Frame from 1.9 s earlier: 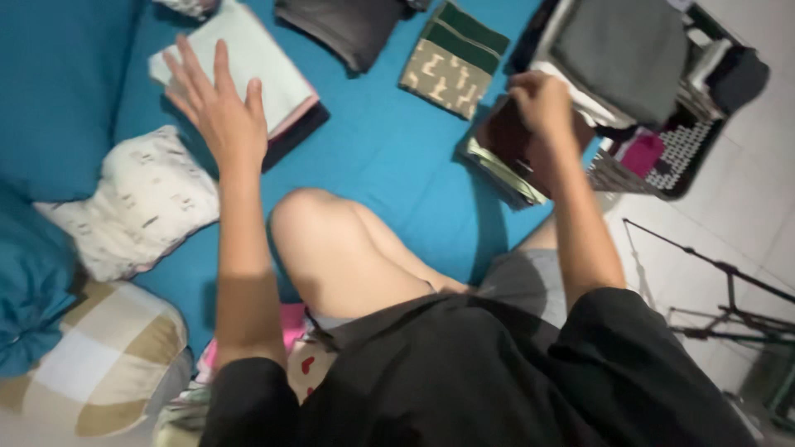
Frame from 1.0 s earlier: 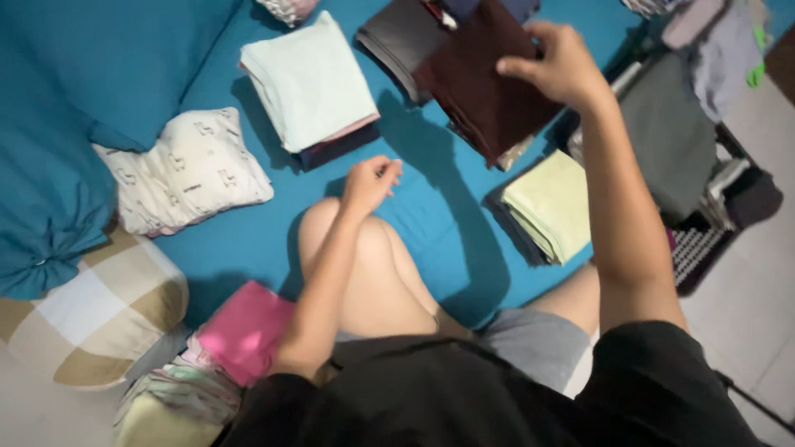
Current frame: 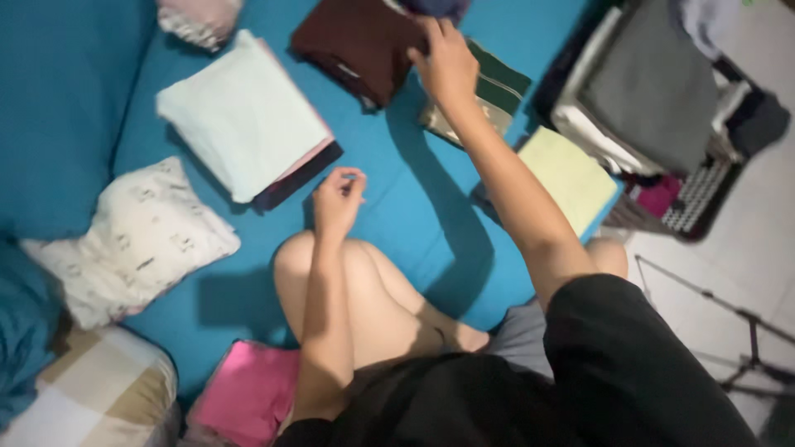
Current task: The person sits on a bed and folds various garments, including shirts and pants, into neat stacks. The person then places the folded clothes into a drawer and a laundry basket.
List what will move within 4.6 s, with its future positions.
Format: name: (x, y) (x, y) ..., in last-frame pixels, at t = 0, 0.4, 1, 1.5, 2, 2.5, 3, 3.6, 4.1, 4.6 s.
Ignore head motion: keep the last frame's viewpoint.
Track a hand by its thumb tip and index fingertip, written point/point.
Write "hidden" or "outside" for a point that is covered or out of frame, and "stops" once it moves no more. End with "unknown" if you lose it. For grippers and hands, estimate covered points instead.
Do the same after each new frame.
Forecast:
folded light green shirt: (565, 180) (548, 187) (352, 144) (232, 112) (238, 115) (238, 115) (238, 115) hidden hidden hidden
folded light green shirt: hidden hidden (547, 194) (547, 194) (547, 194) (547, 199) (202, 125) (182, 143) (243, 188) (243, 188)
left hand: (363, 177)/(361, 175) (372, 181)/(371, 179) (321, 168)/(306, 138) (224, 152)/(176, 132) (299, 174)/(262, 138) (377, 232)/(366, 205) (214, 143)/(141, 103) (197, 146)/(136, 123) (320, 99)/(303, 84) (296, 88)/(280, 73)
right hand: (418, 58)/(428, 31) (569, 172)/(585, 152) (394, 100)/(405, 77) (265, 75)/(274, 58) (471, 143)/(475, 132) (553, 182)/(569, 162) (261, 35)/(268, 24) (267, 73)/(285, 77) (518, 169)/(527, 156) (552, 183)/(570, 164)

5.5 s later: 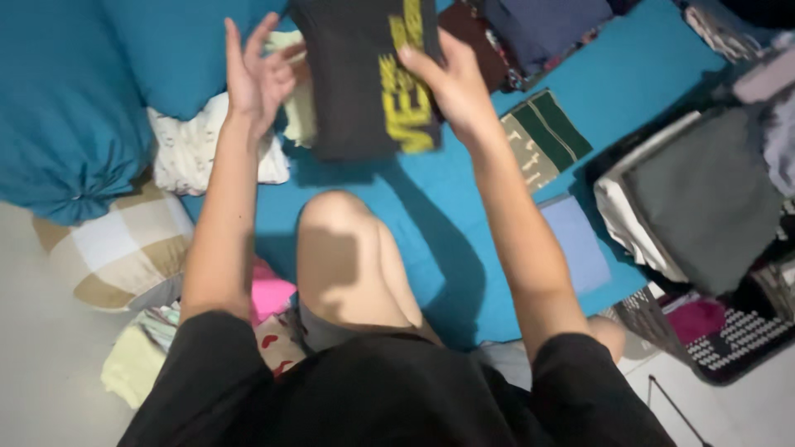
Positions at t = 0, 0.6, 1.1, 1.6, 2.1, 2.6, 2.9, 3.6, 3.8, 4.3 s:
folded light green shirt: (296, 93) (296, 93) (310, 107) (320, 115) hidden hidden hidden hidden hidden hidden
black shirt with yellow lettering: (370, 75) (318, 66) (318, 67) (308, 73) (406, 176) (436, 203) stops
folded pale pink shirt: hidden hidden hidden (344, 71) (344, 71) (344, 71) (344, 71) (317, 81) (283, 79) (386, 190)
left hand: (235, 30)/(276, 17) (301, 80)/(278, 60) (287, 70)/(303, 78) (281, 79)/(301, 87) (266, 108)/(257, 91) (375, 135)/(365, 84) (365, 121)/(362, 79) (315, 154)/(326, 146) (297, 152)/(303, 142) (365, 212)/(371, 191)
right hand: (407, 63)/(405, 46) (339, 43)/(363, 30) (337, 50)/(353, 61) (316, 60)/(344, 44) (428, 172)/(435, 155) (459, 199)/(473, 192) (419, 131)/(422, 114) (330, 62)/(350, 51) (302, 82)/(323, 57) (412, 182)/(435, 161)

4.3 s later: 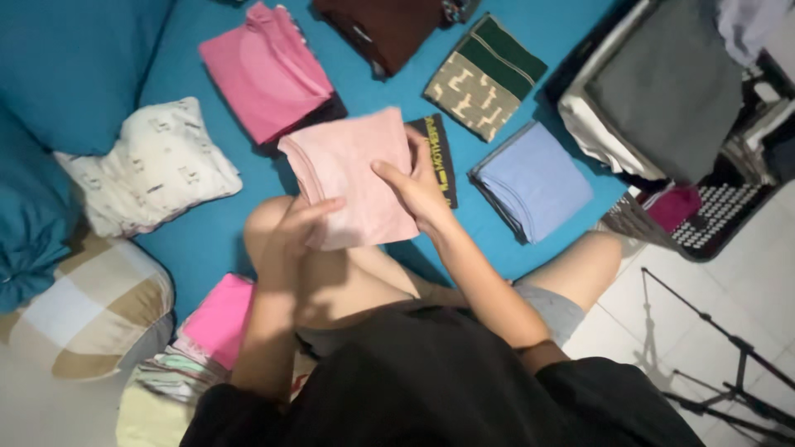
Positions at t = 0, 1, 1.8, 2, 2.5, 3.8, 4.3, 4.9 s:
folded pale pink shirt: (353, 178) (413, 164) (408, 161) (408, 161) (408, 161) (408, 161) hidden hidden
folded bright pink shirt: (265, 72) (265, 72) (265, 72) (265, 72) (265, 72) (407, 164) stops
left hand: (337, 203)/(338, 178) (390, 194)/(375, 174) (419, 181)/(413, 154) (415, 171)/(407, 141) (252, 115)/(231, 110) (401, 176)/(383, 144) (394, 179)/(354, 148) (384, 181)/(355, 160)
right hand: (377, 161)/(396, 131) (440, 156)/(451, 144) (421, 153)/(435, 113) (419, 147)/(430, 114) (299, 93)/(291, 84) (435, 149)/(436, 153) (443, 156)/(459, 163) (435, 156)/(460, 133)

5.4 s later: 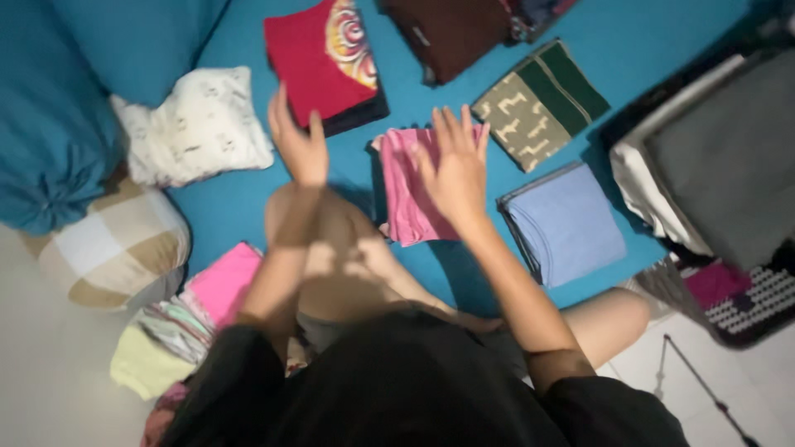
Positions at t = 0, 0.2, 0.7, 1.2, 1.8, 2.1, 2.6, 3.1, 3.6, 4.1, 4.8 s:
red shirt with swirl print: (320, 60) (320, 60) (296, 58) (327, 116) (433, 173) (435, 174) (431, 176) (434, 177) (430, 193) stops
folded plain black shirt: (354, 117) (354, 117) (354, 117) (354, 117) (354, 117) (354, 117) (354, 117) (354, 117) (326, 74) (277, 41) (265, 13)
folded navy shirt: hidden hidden hidden hidden hidden hidden hidden hidden hidden (352, 102) (344, 79)
left hand: (320, 119)/(292, 93) (333, 91)/(306, 55) (283, 94)/(273, 84) (315, 138)/(319, 109) (405, 152)/(411, 140) (419, 169)/(406, 144) (405, 171)/(379, 133) (464, 204)/(467, 161) (314, 116)/(313, 102) (304, 123)/(298, 122) (322, 77)/(308, 80)
right hand: (413, 149)/(434, 118) (370, 76)/(380, 57) (298, 51)/(314, 38) (360, 147)/(386, 91) (462, 178)/(460, 178) (472, 192)/(478, 193) (475, 199)/(492, 194) (492, 203)/(496, 195) (355, 54)/(367, 39) (270, 31)/outside (353, 60)/(379, 62)

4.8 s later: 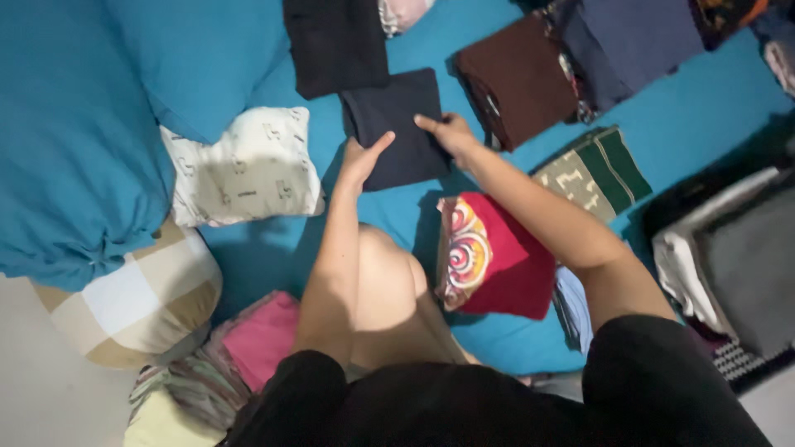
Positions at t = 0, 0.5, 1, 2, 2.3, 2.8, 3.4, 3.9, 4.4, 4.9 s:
folded plain black shirt: (335, 43) (335, 43) (335, 43) (335, 43) (335, 43) (365, 29) (518, 67) (514, 83) (520, 165) (520, 165)
folded navy shirt: (397, 129) (498, 191) (494, 249) (501, 260) stops
left hand: (388, 132)/(363, 127) (471, 223)/(450, 185) (471, 277)/(459, 252) (577, 296)/(582, 246) (470, 223)/(472, 208) (374, 159)/(378, 154) (382, 155)/(386, 151) (386, 153)/(391, 151) (386, 156)/(390, 154) (379, 148)/(383, 148)
right hand: (419, 118)/(435, 117) (552, 216)/(545, 201) (544, 260)/(550, 281) (595, 205)/(596, 186) (406, 71)/(404, 61) (389, 39)/(398, 19) (553, 57)/(559, 45) (549, 73)/(559, 56) (538, 77)/(561, 42) (677, 228)/(671, 216)

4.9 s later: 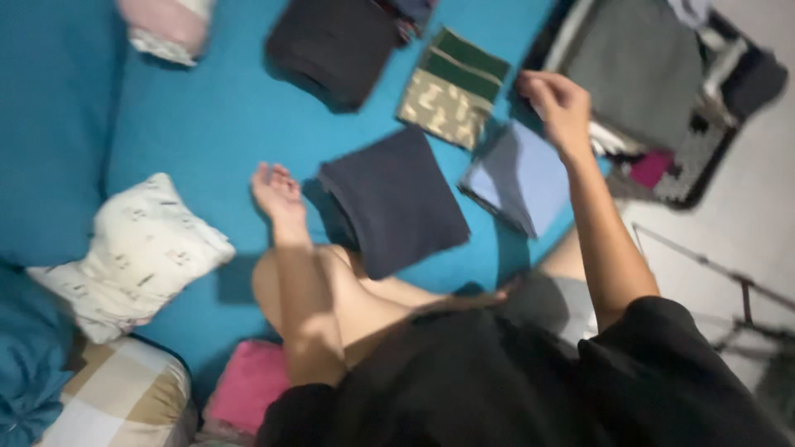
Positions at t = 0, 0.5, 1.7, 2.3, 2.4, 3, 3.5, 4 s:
folded light blue shirt: (518, 178) (516, 180) (402, 209) (390, 199) (390, 199) (401, 187) (395, 194) hidden
folded gray printed shirt: hidden hidden (546, 186) (546, 186) (546, 186) (546, 186) (529, 186) (433, 220)
left hand: (260, 168)/(266, 165) (255, 192)/(259, 185) (372, 232)/(327, 200) (356, 219)/(319, 195) (364, 216)/(351, 194) (378, 210)/(361, 188) (370, 216)/(347, 190) (317, 222)/(323, 191)
right hand: (532, 86)/(524, 79) (539, 171)/(557, 147) (438, 186)/(442, 181) (433, 186)/(452, 186) (438, 183)/(448, 182) (462, 166)/(467, 151) (526, 176)/(549, 156) (472, 163)/(480, 162)

